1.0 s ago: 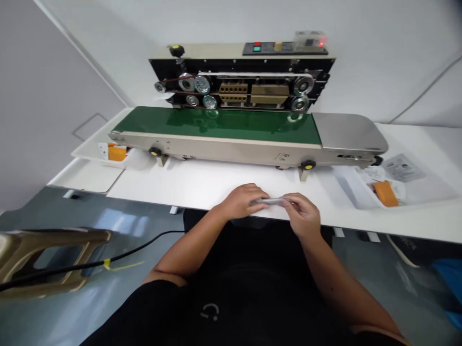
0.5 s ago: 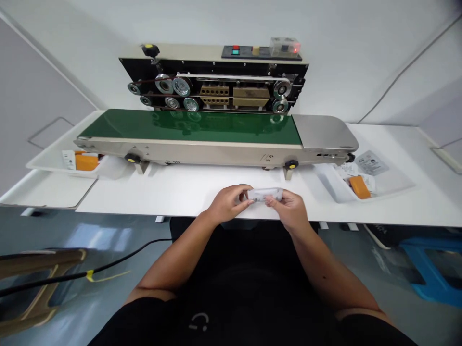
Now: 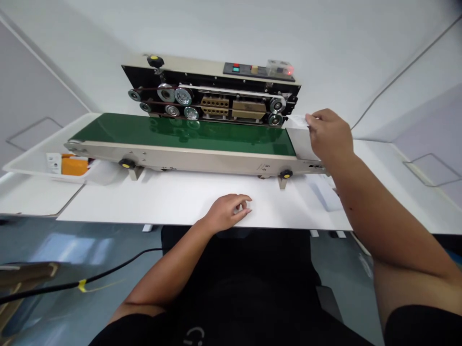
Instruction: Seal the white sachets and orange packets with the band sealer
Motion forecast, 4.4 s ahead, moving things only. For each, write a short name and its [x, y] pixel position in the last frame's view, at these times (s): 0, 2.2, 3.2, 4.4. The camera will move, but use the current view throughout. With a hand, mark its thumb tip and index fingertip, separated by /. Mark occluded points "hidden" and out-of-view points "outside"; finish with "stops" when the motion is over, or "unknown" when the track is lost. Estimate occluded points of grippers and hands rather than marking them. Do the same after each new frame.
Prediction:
white sachet: [297, 122] [179, 112] [179, 112] hidden
white sachet: hidden hidden [249, 197] [278, 123]
left hand: [249, 210]/[251, 202] [250, 212]/[251, 212] [236, 193]/[233, 186] [232, 192]/[231, 188]
right hand: [309, 126]/[301, 122] [353, 160]/[365, 162] [249, 200]/[255, 190] [291, 115]/[294, 114]

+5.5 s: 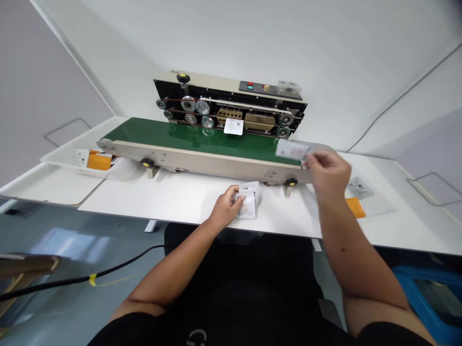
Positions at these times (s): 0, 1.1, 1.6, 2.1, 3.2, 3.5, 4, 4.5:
white sachet: [292, 150] [260, 127] [260, 127] [260, 127] [260, 127] [260, 127] hidden hidden
white sachet: [248, 190] [262, 179] [299, 133] [174, 113] stops
white sachet: [246, 205] [248, 202] [247, 200] [244, 196] [213, 116] stops
white sachet: hidden hidden hidden hidden [235, 202] [242, 192] [296, 131] [275, 124]
left hand: [242, 197]/[241, 192] [242, 197]/[242, 192] [241, 195]/[242, 193] [237, 200]/[233, 195] [228, 192]/[227, 190] [229, 196]/[226, 188] [231, 193]/[228, 185] [234, 194]/[233, 190]
right hand: [306, 156]/[305, 156] [267, 182]/[268, 186] [297, 132]/[302, 134] [252, 199]/[250, 189] [249, 201]/[247, 193] [251, 200]/[251, 204] [295, 136]/[299, 138] unknown

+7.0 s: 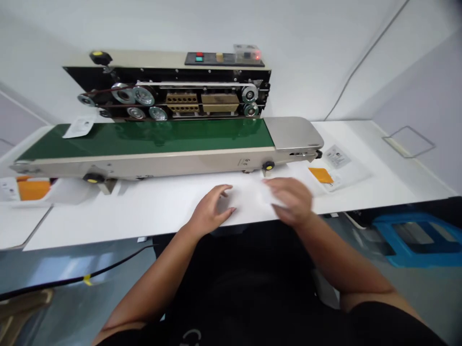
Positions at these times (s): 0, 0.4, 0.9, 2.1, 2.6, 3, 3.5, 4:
white sachet: hidden [231, 211] [227, 203] [223, 208] [255, 126] [257, 109] [227, 114] [227, 114]
white sachet: hidden hidden hidden hidden [220, 205] [224, 208] [210, 201] [226, 211]
left hand: [234, 208]/[232, 188] [220, 216]/[232, 204] [216, 207]/[222, 207] [208, 211]/[207, 206] [208, 210]/[209, 198] [228, 217]/[227, 197] [195, 197]/[199, 202] [215, 225]/[219, 222]
right hand: [269, 195]/[268, 188] [233, 213]/[221, 199] [239, 205]/[223, 189] [230, 202]/[233, 211] [260, 135]/[261, 131] [268, 106]/[269, 108] [248, 193]/[244, 191] [235, 213]/[228, 208]

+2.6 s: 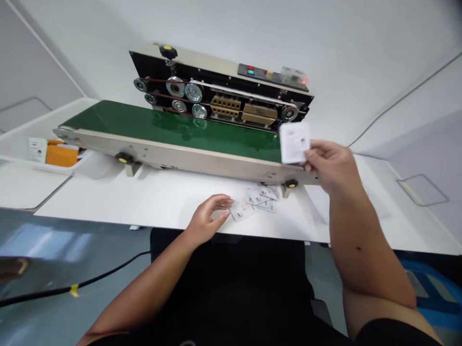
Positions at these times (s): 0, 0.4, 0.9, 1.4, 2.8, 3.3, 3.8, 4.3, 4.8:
white sachet: [295, 142] [292, 127] [267, 125] [267, 125] [267, 125] [267, 125] hidden hidden hidden
white sachet: [242, 210] [240, 214] [231, 204] [250, 218] [273, 126] stops
white sachet: hidden hidden hidden hidden hidden hidden [250, 208] [293, 196] [296, 133]
left hand: [230, 213]/[231, 200] [241, 224]/[244, 203] [217, 196]/[218, 202] [236, 230]/[241, 227] [235, 226]/[239, 220] [244, 226]/[251, 204] [234, 212]/[240, 207] [225, 203]/[227, 205] [227, 204]/[230, 206]
right hand: [300, 152]/[299, 148] [306, 126]/[305, 128] [269, 204]/[264, 202] [258, 222]/[247, 215] [277, 204]/[272, 196] [262, 218]/[248, 210] [265, 210]/[256, 206] [307, 191]/[305, 190] [301, 124]/[306, 120]

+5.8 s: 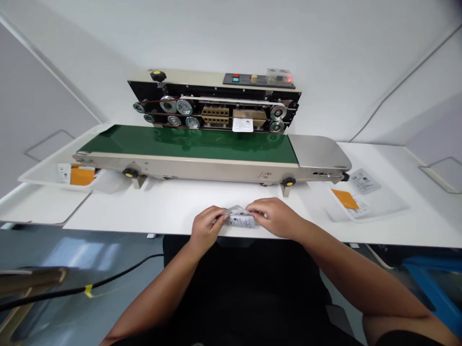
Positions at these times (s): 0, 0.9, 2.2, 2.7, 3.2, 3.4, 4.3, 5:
white sachet: [241, 219] [137, 124] [137, 124] [137, 124] [137, 124] [137, 124] hidden hidden
white sachet: hidden [240, 216] [297, 128] [179, 120] stops
white sachet: [258, 216] [258, 216] [258, 216] [257, 226] [270, 203] [309, 141] [261, 125] [261, 125]
left hand: [226, 214]/[230, 214] [224, 213]/[227, 214] [250, 243]/[259, 219] [246, 240]/[253, 229] [241, 225]/[244, 213] [239, 223]/[242, 214] [237, 222]/[241, 216] [239, 218]/[241, 215]
right hand: [252, 214]/[245, 217] [303, 117]/[300, 115] [302, 131]/[306, 129] [293, 154]/[287, 150] [280, 202]/[276, 203] [316, 140]/[315, 145] [377, 149]/[377, 140] unknown

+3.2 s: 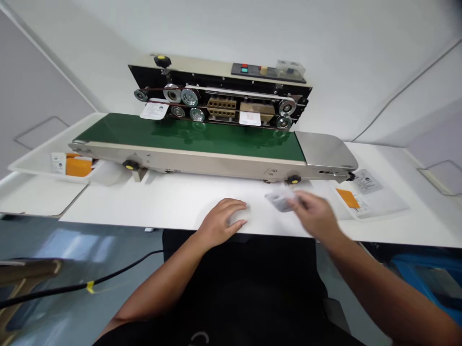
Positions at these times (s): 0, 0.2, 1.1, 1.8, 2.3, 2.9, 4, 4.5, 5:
white sachet: [280, 200] [326, 137] [280, 117] [280, 117] [280, 117] [280, 117] [280, 117] hidden hidden
left hand: [246, 221]/[248, 209] [243, 219]/[246, 210] [241, 218]/[245, 212] [243, 213]/[245, 211] stops
right hand: [286, 199]/[282, 200] [326, 137]/[325, 142] [385, 148]/[385, 140] unknown

